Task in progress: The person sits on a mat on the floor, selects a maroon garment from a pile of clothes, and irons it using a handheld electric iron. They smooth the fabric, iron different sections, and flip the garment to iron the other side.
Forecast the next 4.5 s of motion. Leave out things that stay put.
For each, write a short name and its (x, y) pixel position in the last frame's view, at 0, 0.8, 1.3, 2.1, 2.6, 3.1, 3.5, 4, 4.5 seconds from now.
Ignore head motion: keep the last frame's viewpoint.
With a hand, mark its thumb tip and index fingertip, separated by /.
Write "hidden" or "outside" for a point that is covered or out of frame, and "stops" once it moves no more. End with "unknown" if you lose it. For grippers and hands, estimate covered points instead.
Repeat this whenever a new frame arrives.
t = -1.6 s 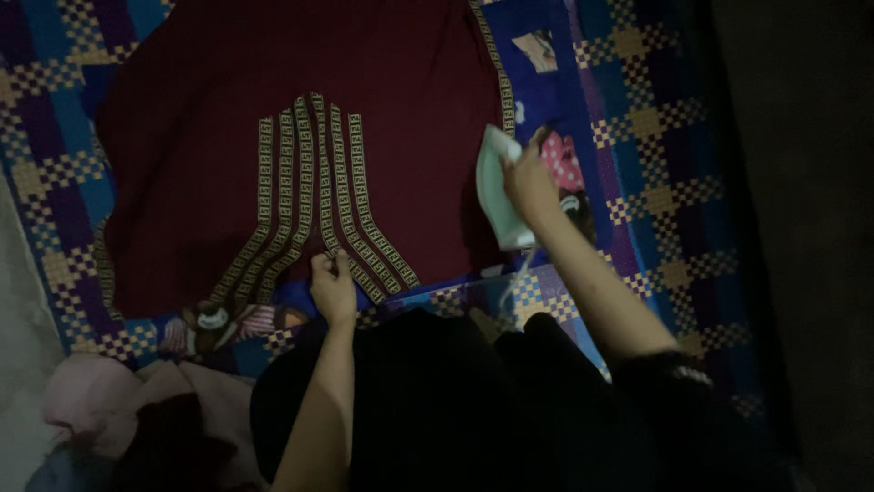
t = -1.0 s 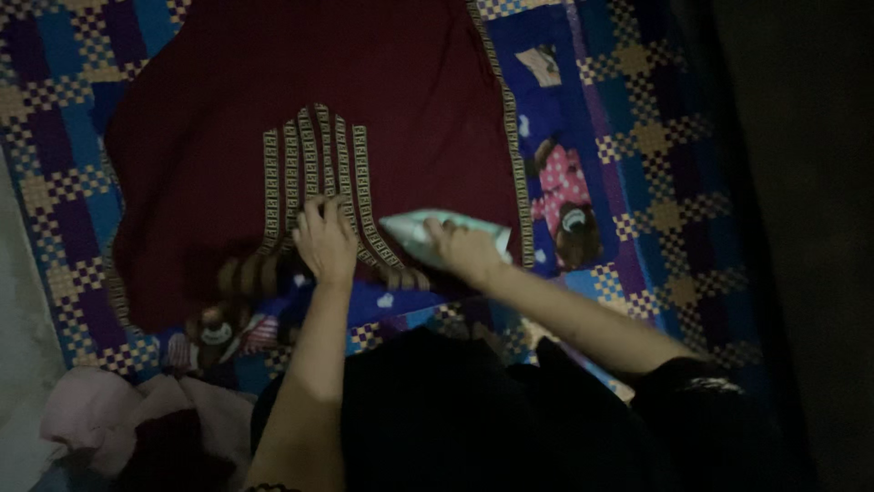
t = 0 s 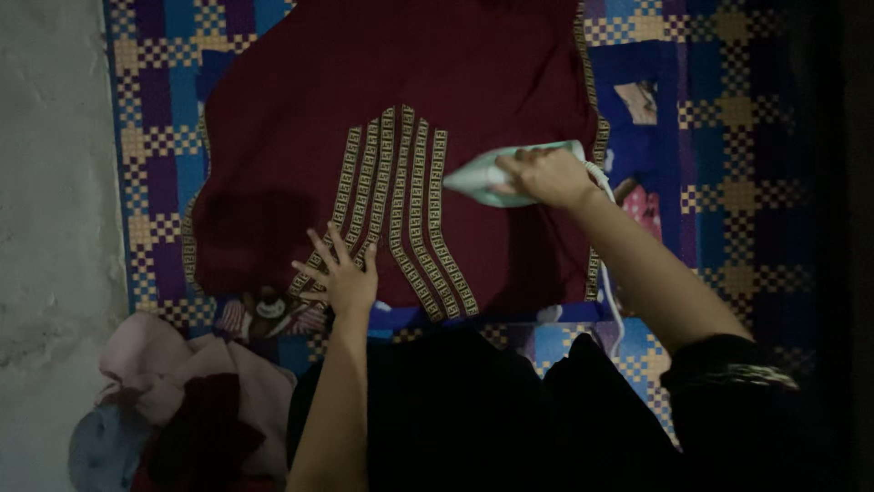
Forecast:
mint green electric iron: (513, 175) (476, 106) (491, 259) (575, 239) (524, 261) (594, 234) (582, 183) (582, 188) (581, 251)
left hand: (375, 242)/(331, 222) (384, 260)/(321, 243) (374, 254)/(318, 236) (446, 285)/(429, 280) (448, 285)/(434, 286) (451, 294)/(436, 295) (446, 293)/(432, 291) (452, 297)/(436, 296) (444, 290)/(428, 288)
right hand: (496, 183)/(507, 153) (439, 89)/(467, 69) (468, 275)/(472, 244) (554, 239)/(577, 215) (508, 252)/(533, 237) (597, 206)/(627, 202) (584, 157)/(612, 154) (586, 156)/(613, 158) (585, 224)/(609, 222)

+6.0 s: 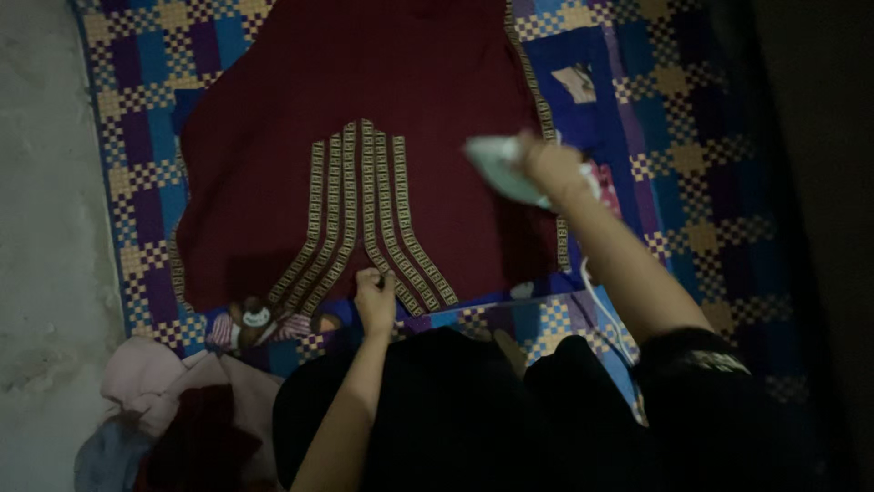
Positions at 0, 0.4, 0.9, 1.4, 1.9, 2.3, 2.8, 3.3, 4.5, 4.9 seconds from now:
mint green electric iron: (522, 171) (459, 212) (519, 161) (527, 158) (522, 256) (508, 149) (548, 257) (505, 256) (550, 161) (570, 243)
left hand: (391, 272)/(378, 272) (417, 272)/(366, 241) (417, 270)/(356, 232) (419, 274)/(356, 237) (415, 273)/(354, 235) (412, 275)/(356, 238) (406, 270)/(358, 234) (393, 263)/(361, 236) (396, 268)/(364, 241) (392, 263)/(358, 236)
right hand: (507, 162)/(520, 146) (443, 209)/(452, 184) (515, 132)/(547, 124) (528, 127)/(559, 127) (520, 232)/(545, 226) (503, 119)/(530, 108) (536, 238)/(553, 214) (495, 252)/(497, 230) (543, 132)/(572, 125) (571, 216)/(597, 208)

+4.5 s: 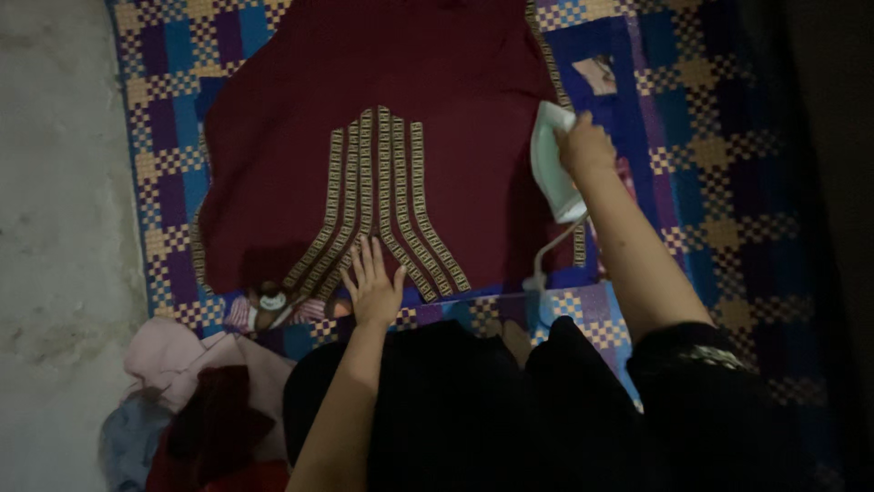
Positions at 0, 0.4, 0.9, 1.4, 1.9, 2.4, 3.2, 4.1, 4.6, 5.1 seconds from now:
mint green electric iron: (557, 163) (575, 244) (700, 161) (706, 197) (694, 210) (689, 223) stops
maroon garment with gold trim: (378, 130) (378, 130) (378, 130) (378, 130) (378, 130) (383, 127) (350, 166) (341, 167) (366, 139) (266, 105)
left hand: (403, 266)/(372, 239) (398, 261)/(367, 233) (402, 261)/(370, 231) (402, 261)/(369, 231) (391, 264)/(362, 233) (331, 265)/(320, 239) (179, 301)/(175, 272) (454, 304)/(469, 275) (291, 353)/(297, 343) (23, 107)/(28, 94)
right hand: (552, 134)/(582, 127) (578, 218)/(606, 210) (692, 186)/(721, 178) (690, 217)/(718, 209) (675, 235)/(707, 232) (550, 228)/(578, 213) (481, 346)/(488, 331) (498, 157)/(468, 167) (614, 36)/(632, 13) outside

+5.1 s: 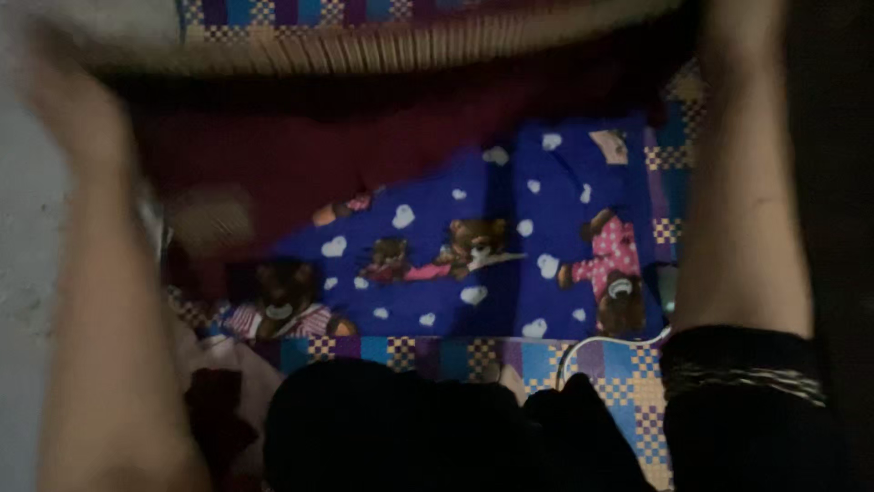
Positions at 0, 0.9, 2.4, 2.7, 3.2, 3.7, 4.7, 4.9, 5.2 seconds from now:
mint green electric iron: (668, 287) (668, 287) (578, 323) (581, 265) (506, 258) (511, 295) (271, 294) (259, 298) (254, 298)
maroon garment with gold trim: (341, 109) (479, 147) (471, 161) (468, 161) (467, 161) (457, 167) (428, 165) stops
left hand: (123, 74)/(127, 61) (307, 261)/(316, 228) (305, 255)/(305, 255) (257, 269)/(265, 254) (247, 267)/(253, 249) (245, 270)/(252, 252) (225, 280)/(226, 268) stops
right hand: (704, 12)/outside (691, 213)/(700, 210) (633, 276)/(646, 247) (621, 218)/(651, 200) (542, 217)/(559, 192) (586, 267)/(589, 238) (385, 253)/(395, 222) (361, 260)/(369, 228) (329, 274)/(326, 237)

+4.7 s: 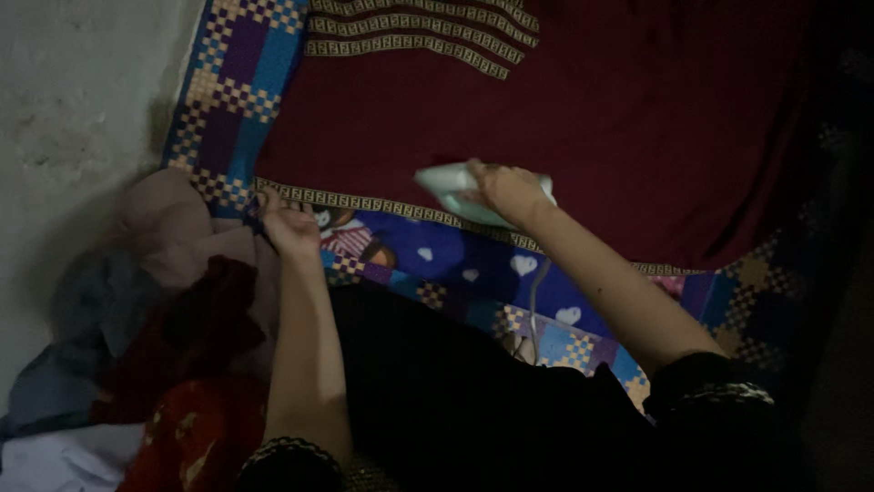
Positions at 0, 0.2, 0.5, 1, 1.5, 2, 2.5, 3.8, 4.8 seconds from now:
mint green electric iron: (481, 194) (459, 194) (425, 189) (615, 245) (549, 237) (622, 173) (609, 127) (691, 215) (709, 236)
maroon garment with gold trim: (533, 116) (534, 117) (537, 113) (544, 113) (590, 118) stops
left hand: (269, 187)/(265, 175) (271, 186)/(265, 174) (271, 192)/(264, 178) (278, 187)/(268, 174) (300, 97)/(261, 87) (396, 112)/(360, 80) (482, 228)/(404, 180) (490, 246)/(495, 227) (604, 283)/(613, 274)
right hand: (460, 197)/(473, 168) (434, 199)/(446, 168) (400, 205)/(402, 167) (614, 247)/(621, 224) (549, 240)/(557, 215) (623, 160)/(644, 154) (603, 104)/(630, 96) (692, 207)/(720, 201) (693, 226)/(726, 213)

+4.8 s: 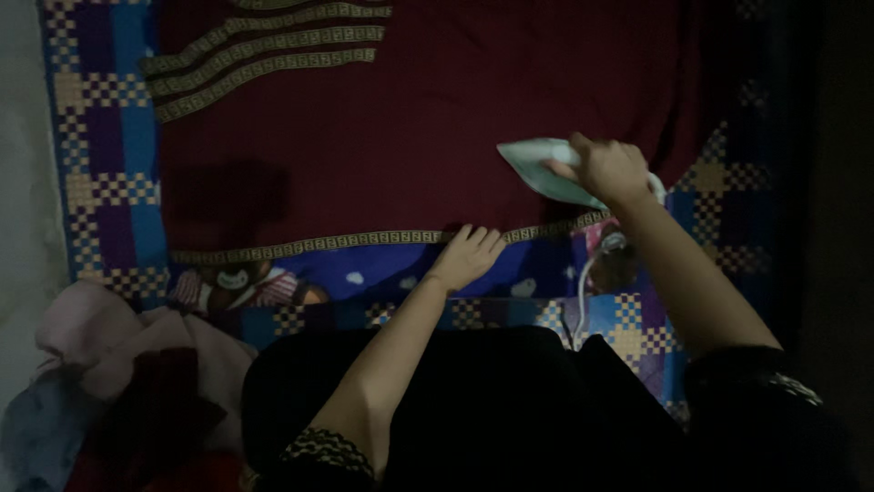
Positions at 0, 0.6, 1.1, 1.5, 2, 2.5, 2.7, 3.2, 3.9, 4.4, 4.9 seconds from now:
mint green electric iron: (567, 172) (493, 193) (523, 198) (441, 180) (404, 172) (407, 169) (473, 139) (480, 184) (456, 156) (413, 176) (417, 130)
left hand: (491, 251)/(497, 239) (492, 268)/(506, 252) (323, 249)/(329, 238) (315, 258)/(322, 245) (290, 249)/(286, 239) (277, 265)/(268, 248) (277, 264)/(271, 248) (368, 225)/(316, 191) (376, 234)/(323, 199) (383, 240)/(307, 208) (381, 241)/(306, 210)
right hand: (538, 171)/(566, 147) (466, 211)/(479, 183) (506, 207)/(522, 180) (411, 182)/(436, 163) (369, 175)/(397, 159) (383, 170)/(412, 157) (442, 120)/(478, 114) (464, 184)/(489, 162) (432, 166)/(452, 136) (392, 178)/(406, 153) (384, 123)/(408, 109)

